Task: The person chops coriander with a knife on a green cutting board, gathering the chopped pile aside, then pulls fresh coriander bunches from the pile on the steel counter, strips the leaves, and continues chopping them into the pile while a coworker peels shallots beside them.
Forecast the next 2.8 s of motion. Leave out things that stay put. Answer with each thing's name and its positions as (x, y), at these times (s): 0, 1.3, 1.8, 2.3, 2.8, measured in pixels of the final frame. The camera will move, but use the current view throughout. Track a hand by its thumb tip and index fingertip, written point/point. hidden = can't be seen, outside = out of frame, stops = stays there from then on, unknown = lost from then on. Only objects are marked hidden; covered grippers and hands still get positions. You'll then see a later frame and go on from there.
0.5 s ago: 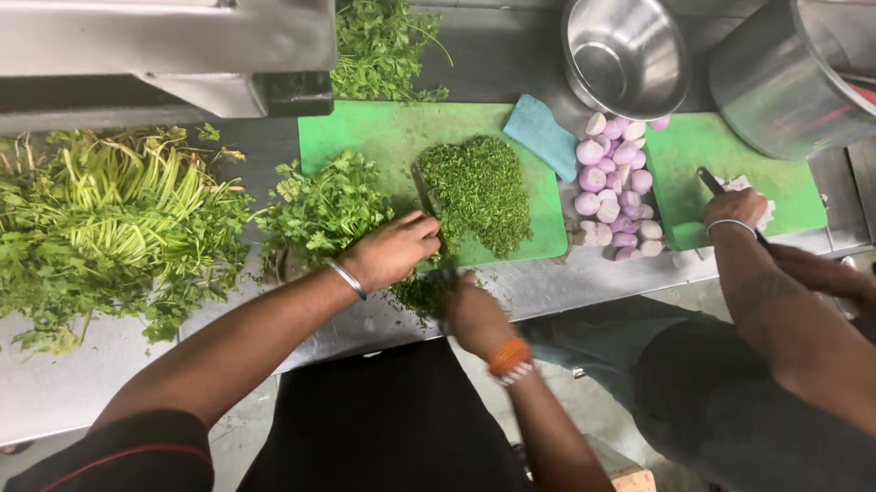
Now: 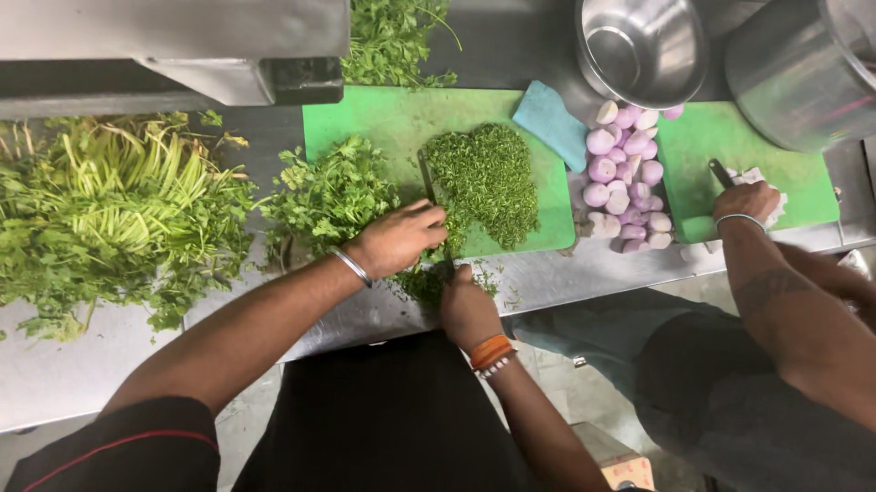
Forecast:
left hand: (420, 245)/(432, 242) (426, 236)/(437, 235) (413, 262)/(425, 244) (413, 251)/(432, 237) (410, 246)/(429, 234)
right hand: (455, 291)/(470, 281) (441, 284)/(458, 278) (438, 283)/(457, 277) (453, 295)/(469, 289) (443, 289)/(460, 284)

